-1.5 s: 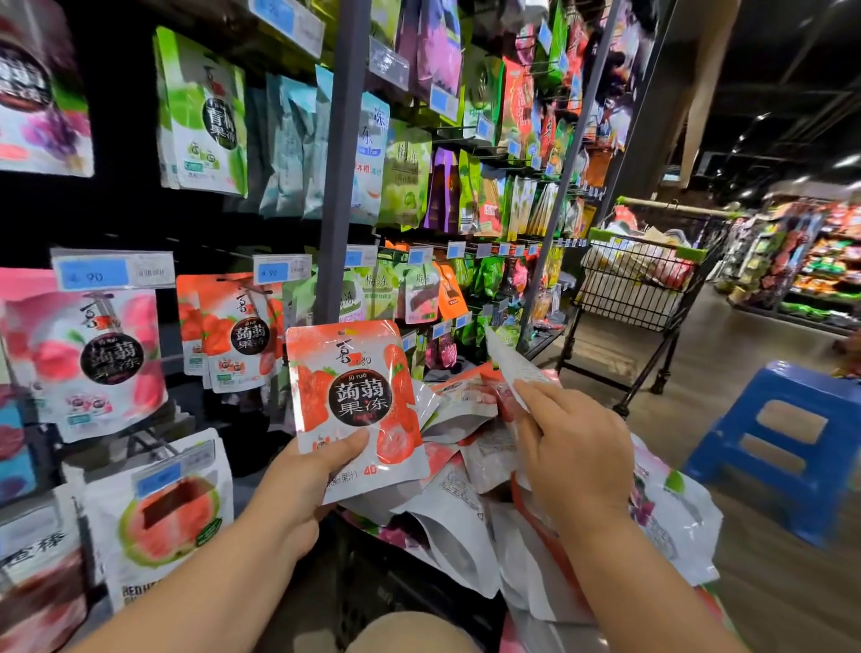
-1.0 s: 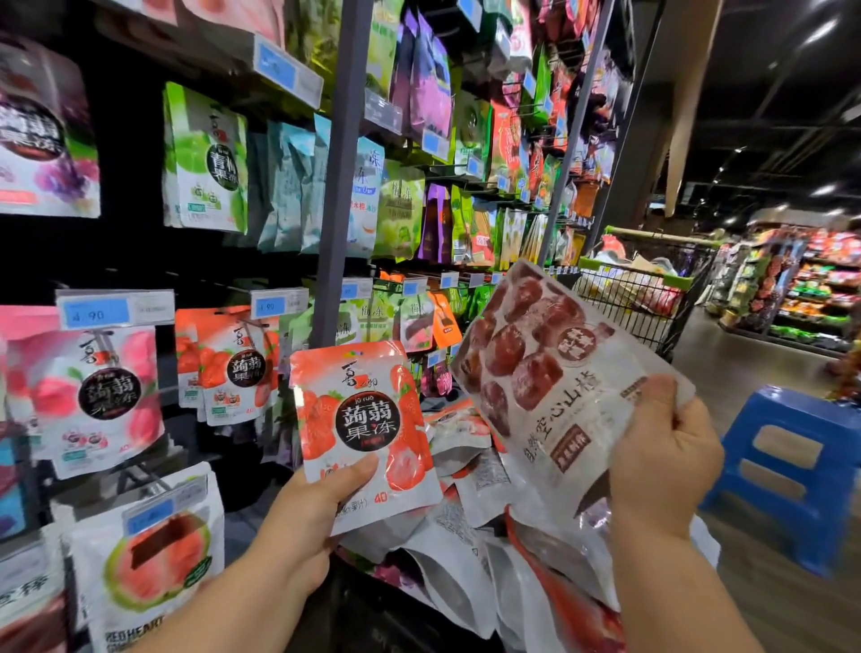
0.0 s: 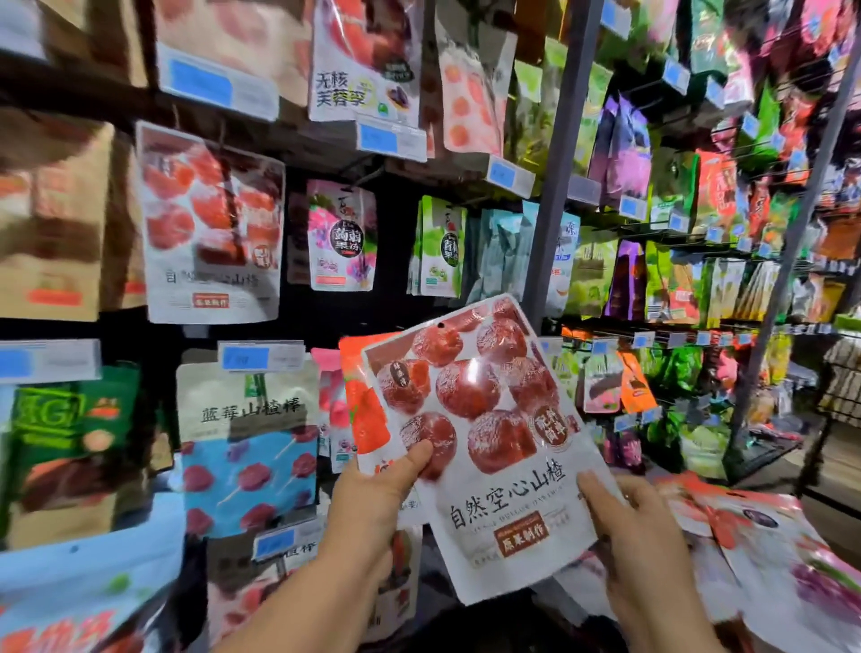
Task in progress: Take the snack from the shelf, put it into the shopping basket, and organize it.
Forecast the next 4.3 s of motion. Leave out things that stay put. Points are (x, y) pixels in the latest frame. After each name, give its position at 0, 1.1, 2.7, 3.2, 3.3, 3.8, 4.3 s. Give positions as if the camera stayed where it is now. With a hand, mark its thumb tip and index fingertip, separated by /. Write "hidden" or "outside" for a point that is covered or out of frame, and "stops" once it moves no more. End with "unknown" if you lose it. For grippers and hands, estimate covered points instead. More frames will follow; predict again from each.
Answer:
red strawberry jelly pouch: (373, 417) (147, 384) hidden hidden hidden (81, 315) (214, 327)
white hawthorn snack bag: (487, 444) (304, 416) (254, 255) (251, 246) (250, 247) (242, 245) (234, 236)
left hand: (442, 450)/(421, 431) (213, 418)/(202, 399) unknown
right hand: (576, 470)/(579, 479) (333, 464)/(345, 436) (272, 289)/(282, 272) (269, 281)/(278, 264) (267, 281)/(277, 266) (265, 274)/(268, 271) (256, 318)/(257, 323)

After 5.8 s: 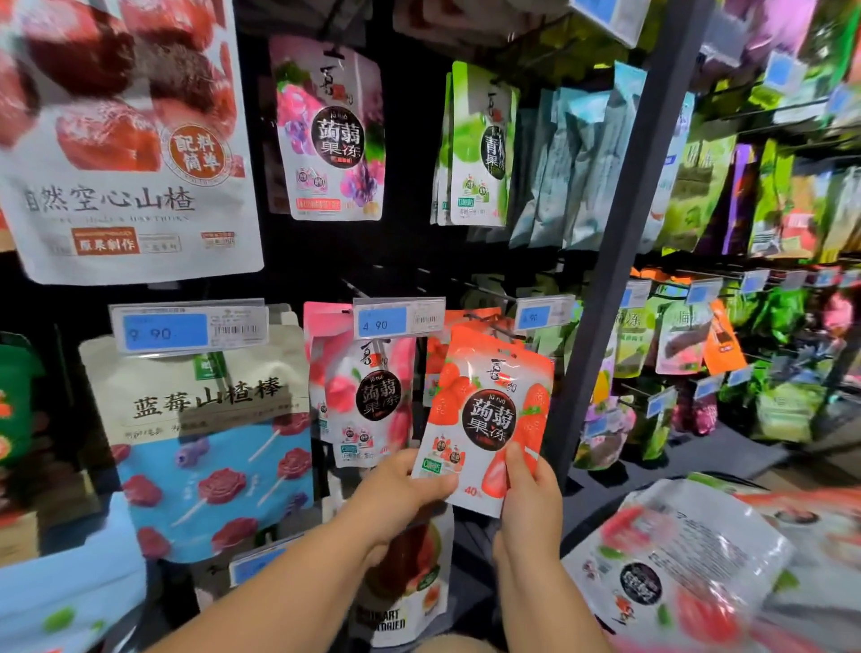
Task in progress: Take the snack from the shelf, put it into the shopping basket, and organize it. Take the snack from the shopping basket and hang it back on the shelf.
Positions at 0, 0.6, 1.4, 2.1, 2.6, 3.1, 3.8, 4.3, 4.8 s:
red strawberry jelly pouch: (487, 421) (512, 407) (499, 393) stops
pink peach jelly pouch: (679, 565) (679, 565) (679, 565) (679, 565) (679, 565) (679, 565) (699, 578) (725, 589) (740, 603)
left hand: (462, 485)/(454, 466) (486, 475)/(483, 455) (491, 448)/(481, 434) (476, 439)/(468, 434) (468, 445)/(464, 457) (654, 552)/(614, 529) (631, 526)/(610, 520) (609, 498)/(599, 493) (606, 505)/(626, 534)
right hand: (507, 442)/(498, 451) (538, 426)/(531, 432) (524, 410)/(514, 419) (524, 406)/(540, 411) (528, 409)/(533, 409) (630, 421)/(634, 413) (747, 462)/(762, 486) (753, 506)/(737, 442) (784, 578)/(739, 538)

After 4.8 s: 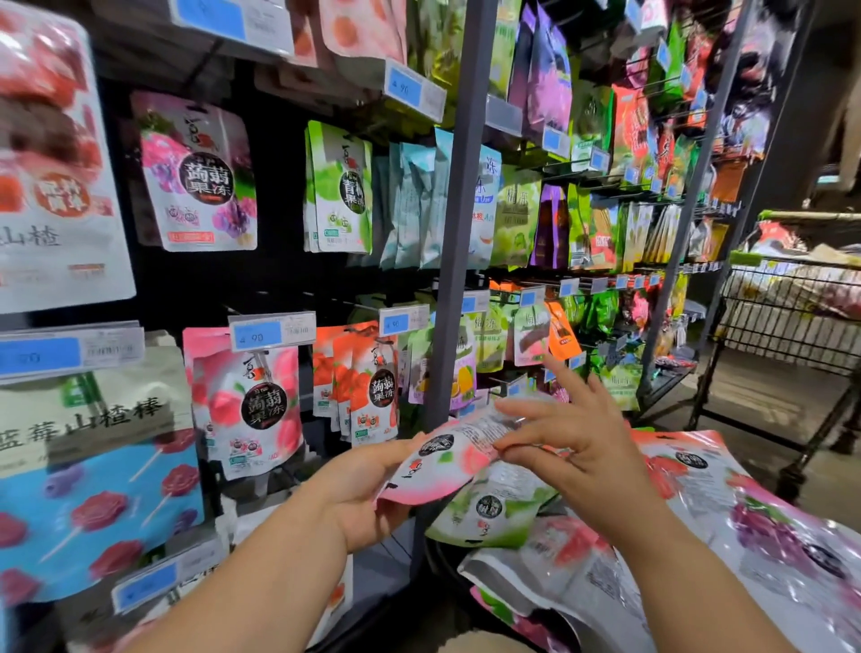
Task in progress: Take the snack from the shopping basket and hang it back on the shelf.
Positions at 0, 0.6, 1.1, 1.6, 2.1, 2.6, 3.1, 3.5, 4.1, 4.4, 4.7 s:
pink peach jelly pouch: (455, 451) (489, 422) (547, 477) (595, 523) (595, 529) (587, 526) (604, 531) (583, 529) (605, 534) (611, 537) (617, 544)
purple grape jelly pouch: (794, 559) (794, 559) (794, 559) (794, 559) (794, 557) (850, 577) (782, 552) (799, 555) (788, 545) (783, 544) (856, 590)
left hand: (433, 445)/(444, 461) (480, 469)/(462, 460) (539, 538)/(543, 515) (609, 599)/(562, 527) (593, 611)/(565, 533) (580, 597)/(564, 537) (620, 639)/(571, 548) (559, 601)/(570, 562) (613, 619)/(576, 542) (609, 626)/(574, 538) (605, 644)/(581, 559)
right hand: (502, 448)/(485, 433) (540, 405)/(533, 437) (625, 454)/(636, 429) (708, 597)/(738, 547) (741, 579)/(716, 541) outside (707, 576)/(731, 553) (659, 539)/(751, 509) (719, 562)/(725, 506) (781, 567)/(778, 505) outside

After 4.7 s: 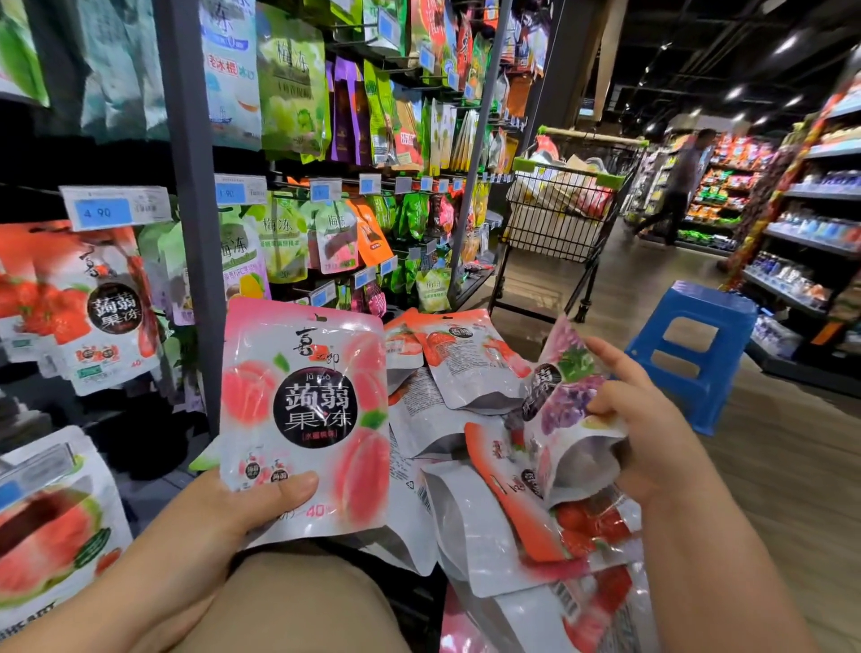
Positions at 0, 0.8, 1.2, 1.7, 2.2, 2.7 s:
pink peach jelly pouch: (307, 417) (308, 418) (285, 399) (103, 381) outside outside
purple grape jelly pouch: (565, 408) (621, 413) (547, 365) (247, 368) outside outside
left hand: (318, 525)/(337, 445) (335, 521)/(339, 459) (306, 474)/(322, 441) (183, 439)/(206, 413) outside outside
right hand: (585, 411)/(571, 343) (642, 415)/(631, 411) (580, 375)/(565, 361) (332, 347)/(304, 337) (40, 411)/(69, 392) outside

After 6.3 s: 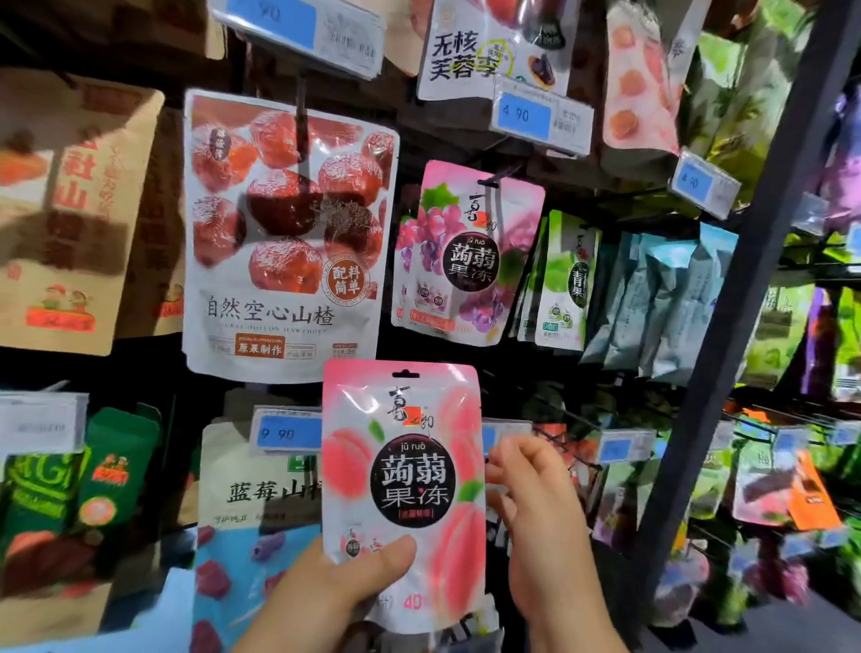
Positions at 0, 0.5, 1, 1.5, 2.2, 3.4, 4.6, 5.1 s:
pink peach jelly pouch: (406, 490) (429, 578) (466, 587) (471, 552) (458, 537) (440, 510) (466, 527) (466, 527)
left hand: (419, 577)/(422, 505) (440, 644)/(441, 604) (457, 620)/(451, 624) (440, 558)/(448, 566) (431, 544)/(438, 550) (425, 560)/(427, 589) outside outside
right hand: (486, 434)/(484, 447) (428, 597)/(439, 583) (476, 602)/(477, 572) (477, 562)/(479, 537) (469, 547)/(471, 535) (486, 534)/(506, 532) outside outside

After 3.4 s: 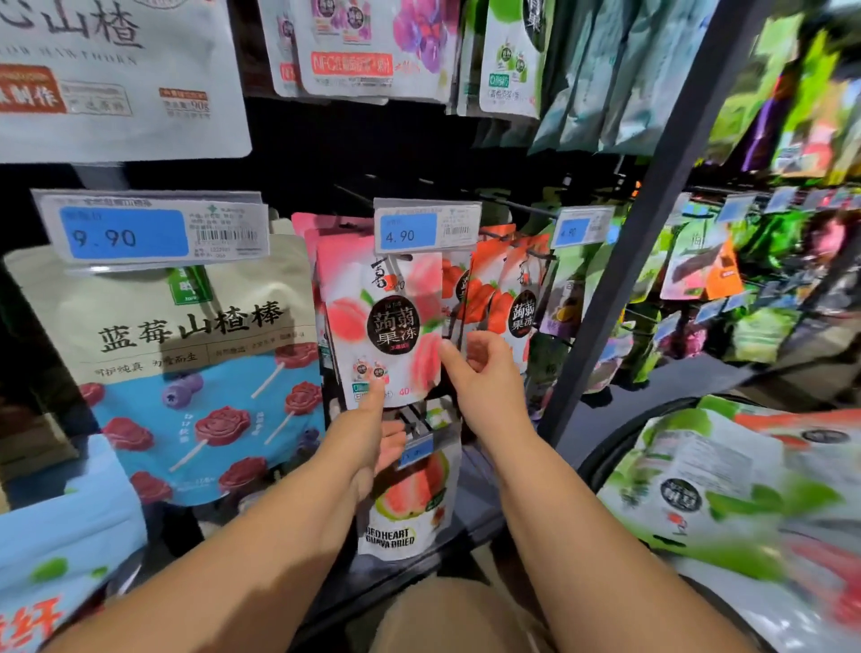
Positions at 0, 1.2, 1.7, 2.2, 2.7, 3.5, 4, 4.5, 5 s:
pink peach jelly pouch: (386, 323) (416, 330) stops
green plum jelly pouch: (686, 485) (713, 491) (724, 473) (742, 410) (730, 412) (729, 447) (757, 454) (736, 452) (735, 451)
left hand: (379, 375)/(387, 401) (733, 588)/(727, 512) (708, 518)/(713, 491) (721, 435)/(711, 407) (742, 501)/(735, 449) (753, 519)/(752, 479) (838, 544)/(777, 486) (767, 528)/(753, 492) (776, 539)/(750, 491)
right hand: (440, 338)/(461, 334) (788, 572)/(745, 526) (789, 452)/(838, 477) outside (846, 320)/(857, 352) outside outside outside outside

